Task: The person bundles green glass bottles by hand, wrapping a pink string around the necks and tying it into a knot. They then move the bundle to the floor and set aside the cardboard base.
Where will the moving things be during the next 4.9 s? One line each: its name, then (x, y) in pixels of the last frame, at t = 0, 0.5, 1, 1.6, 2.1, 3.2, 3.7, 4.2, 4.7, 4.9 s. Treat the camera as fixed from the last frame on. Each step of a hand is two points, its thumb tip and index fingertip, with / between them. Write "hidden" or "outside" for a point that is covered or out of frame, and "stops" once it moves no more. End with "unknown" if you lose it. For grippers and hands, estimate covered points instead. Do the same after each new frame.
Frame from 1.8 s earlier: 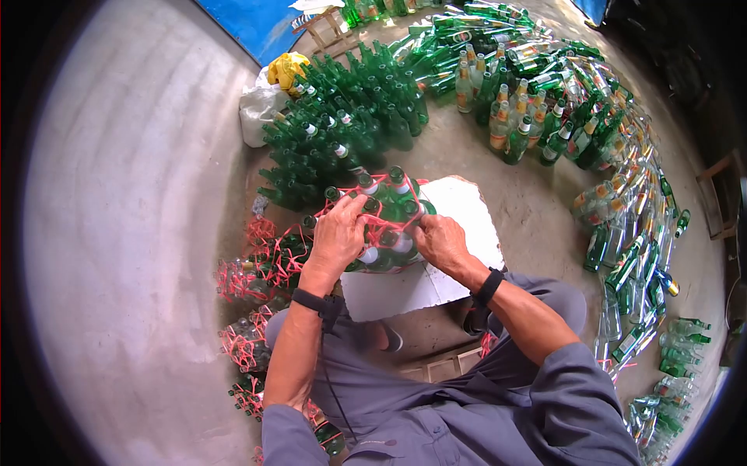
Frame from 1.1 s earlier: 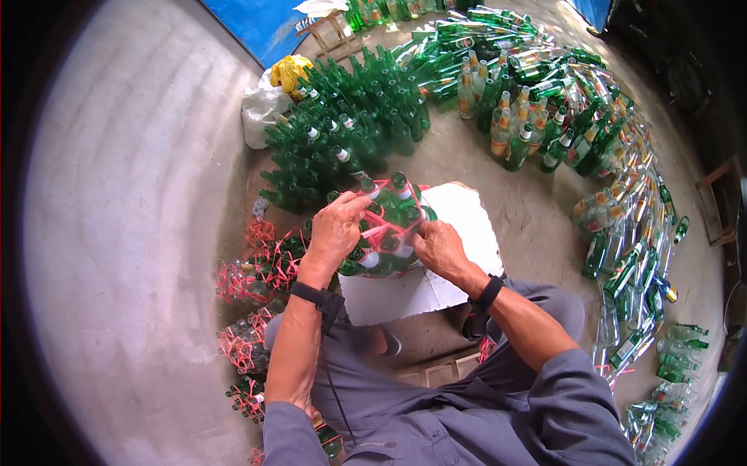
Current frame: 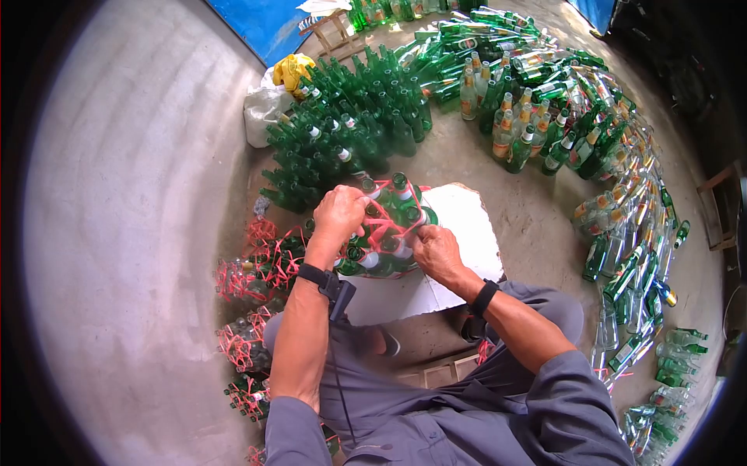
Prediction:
bundle of green glass bottles: (382, 231) (382, 230) (379, 231) (380, 229) (378, 234) (366, 232) (369, 235) (370, 238) (372, 248) (370, 250)
pink plastic string: (388, 226) (389, 224) (398, 228) (411, 227) (415, 229) (412, 204) (398, 215) (392, 223) (383, 257) (384, 257)
left hand: (366, 199)/(365, 204) (360, 208)/(359, 203) (414, 247)/(400, 198) (404, 243)/(398, 224) (403, 244)/(399, 210) (400, 243)/(397, 203) (397, 262)/(369, 224) (384, 261)/(340, 228) (333, 256)/(345, 219) (339, 271)/(341, 240)
right hand: (407, 234)/(420, 247) (411, 250)/(423, 253) (417, 249)/(425, 255) (420, 250)/(425, 252) (425, 241)/(435, 250) (415, 201)/(424, 202) (414, 198)/(422, 208) (418, 208)/(419, 216) (408, 267)/(420, 276) (414, 269)/(419, 271)

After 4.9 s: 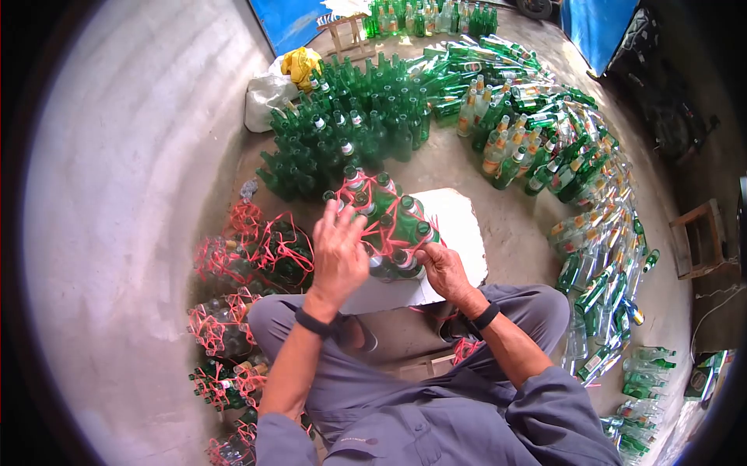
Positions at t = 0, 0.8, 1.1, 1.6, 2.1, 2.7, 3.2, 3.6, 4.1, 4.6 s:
bundle of green glass bottles: (383, 228) (387, 223) (390, 222) (394, 219) stops
pink plastic string: (391, 239) (412, 238) (418, 238) (428, 234) (433, 235) (417, 235) (420, 235) (410, 232) stops
left hand: (351, 245)/(360, 214) (418, 255)/(418, 235) (419, 253)/(418, 234) (422, 242)/(431, 206) (430, 241)/(447, 211) (395, 231)/(405, 217) (397, 227)/(397, 219) (389, 219)/(388, 214) (386, 203)/(386, 202) (393, 210)/(393, 200)
right hand: (418, 253)/(422, 255) (427, 241)/(424, 249) (426, 238)/(421, 243) (420, 241)/(422, 254) (425, 239)/(433, 256) (434, 241)/(442, 255) (441, 244)/(446, 261) (433, 242)/(435, 257) (427, 241)/(430, 254) (439, 237)/(447, 251)

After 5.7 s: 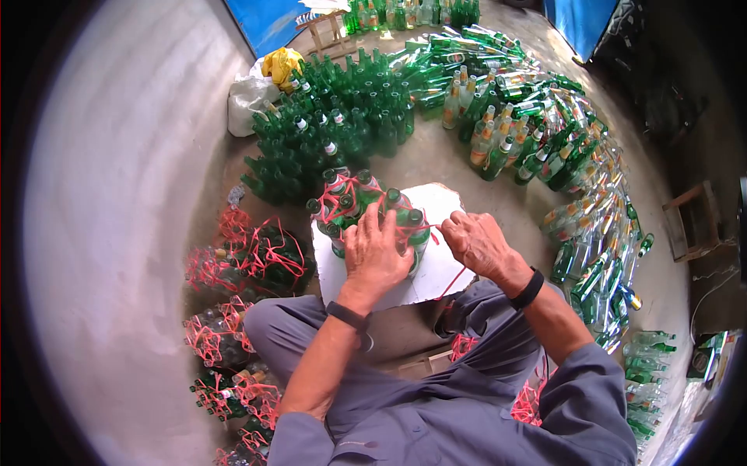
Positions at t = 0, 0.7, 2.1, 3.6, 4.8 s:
pink plastic string: (420, 228) (410, 210) (398, 240) stops
left hand: (407, 248)/(392, 211) (405, 246)/(388, 208) (392, 268)/(392, 223) (403, 258)/(395, 231) (400, 265)/(393, 236)
right hand: (448, 237)/(452, 233) (410, 207)/(424, 211) (405, 233)/(404, 249) (397, 238)/(412, 245) (401, 238)/(410, 243)

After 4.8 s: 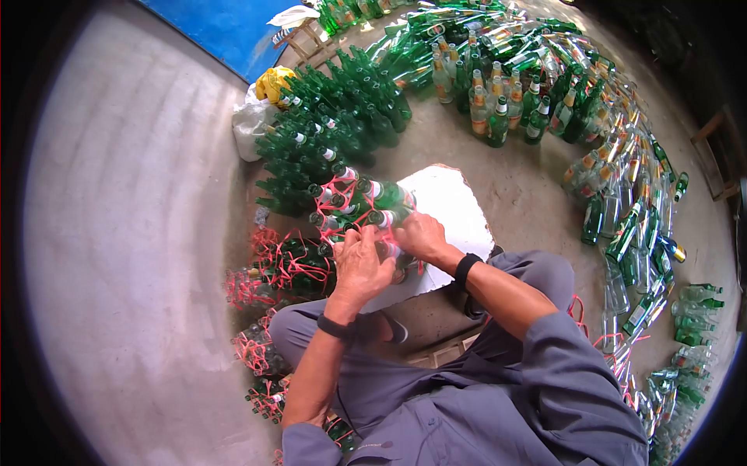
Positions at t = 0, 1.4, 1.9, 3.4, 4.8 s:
left hand: (389, 261)/(376, 233) (394, 242)/(378, 236) (394, 241)/(377, 236) (392, 257)/(363, 205) (392, 255)/(390, 202)
right hand: (395, 231)/(408, 234) (404, 236)/(400, 213) (398, 234)/(405, 240) stops

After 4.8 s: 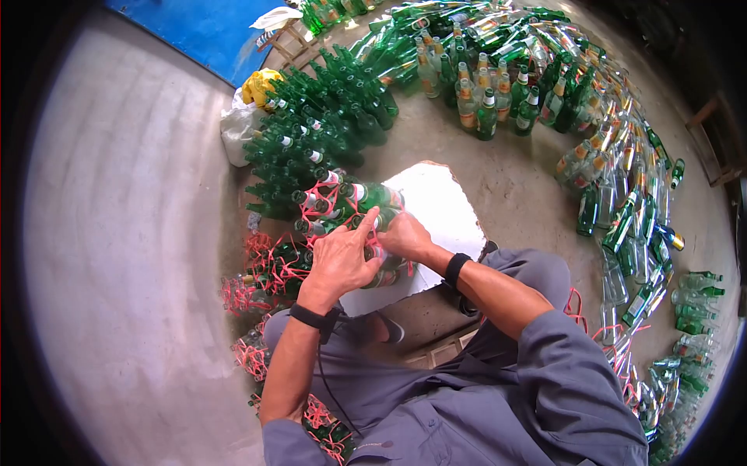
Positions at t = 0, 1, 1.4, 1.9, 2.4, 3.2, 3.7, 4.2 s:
pink plastic string: (373, 239) (367, 241) (369, 241) (369, 243) (367, 241) (364, 240) (366, 240) (356, 240)
left hand: (378, 261)/(373, 206) (348, 245)/(353, 236) (352, 236)/(354, 235) (355, 239)/(360, 241) (348, 231)/(352, 228) (344, 222)/(346, 219) (343, 222)/(345, 214) (335, 238)/(333, 232)
right hand: (377, 237)/(392, 239) (380, 234)/(392, 239) (381, 237)/(393, 241) (383, 238)/(388, 239) (382, 237)/(389, 240) (389, 244)/(389, 244) (400, 244)/(409, 242) (379, 222)/(392, 210)

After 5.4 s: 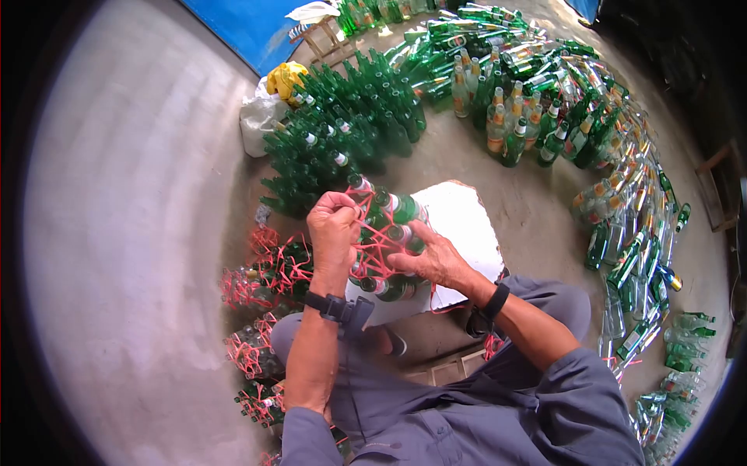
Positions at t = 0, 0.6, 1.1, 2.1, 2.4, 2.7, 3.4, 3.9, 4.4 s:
bundle of green glass bottles: (381, 238) (381, 240) (377, 238) (377, 239) (379, 242) (375, 244) (373, 246) (377, 249) (374, 253)
pink plastic string: (373, 235) (389, 250) (386, 254) (404, 273) (405, 276) (407, 278) (399, 299) (394, 297) (388, 310)
left hand: (356, 206)/(349, 203) (391, 214)/(397, 213) (445, 250)/(446, 243) (420, 275)/(387, 246) (387, 277)/(385, 250) (377, 280)/(383, 251) (386, 286)/(387, 268) (359, 290)/(359, 283) (391, 388)/(392, 371)
right hand: (393, 259)/(411, 235) (396, 259)/(407, 235) (416, 243)/(418, 251) (405, 225)/(415, 236) (412, 234)/(425, 247) (421, 239)/(435, 250) (404, 262)/(417, 271) (409, 252)/(424, 261) (411, 244)/(423, 253)

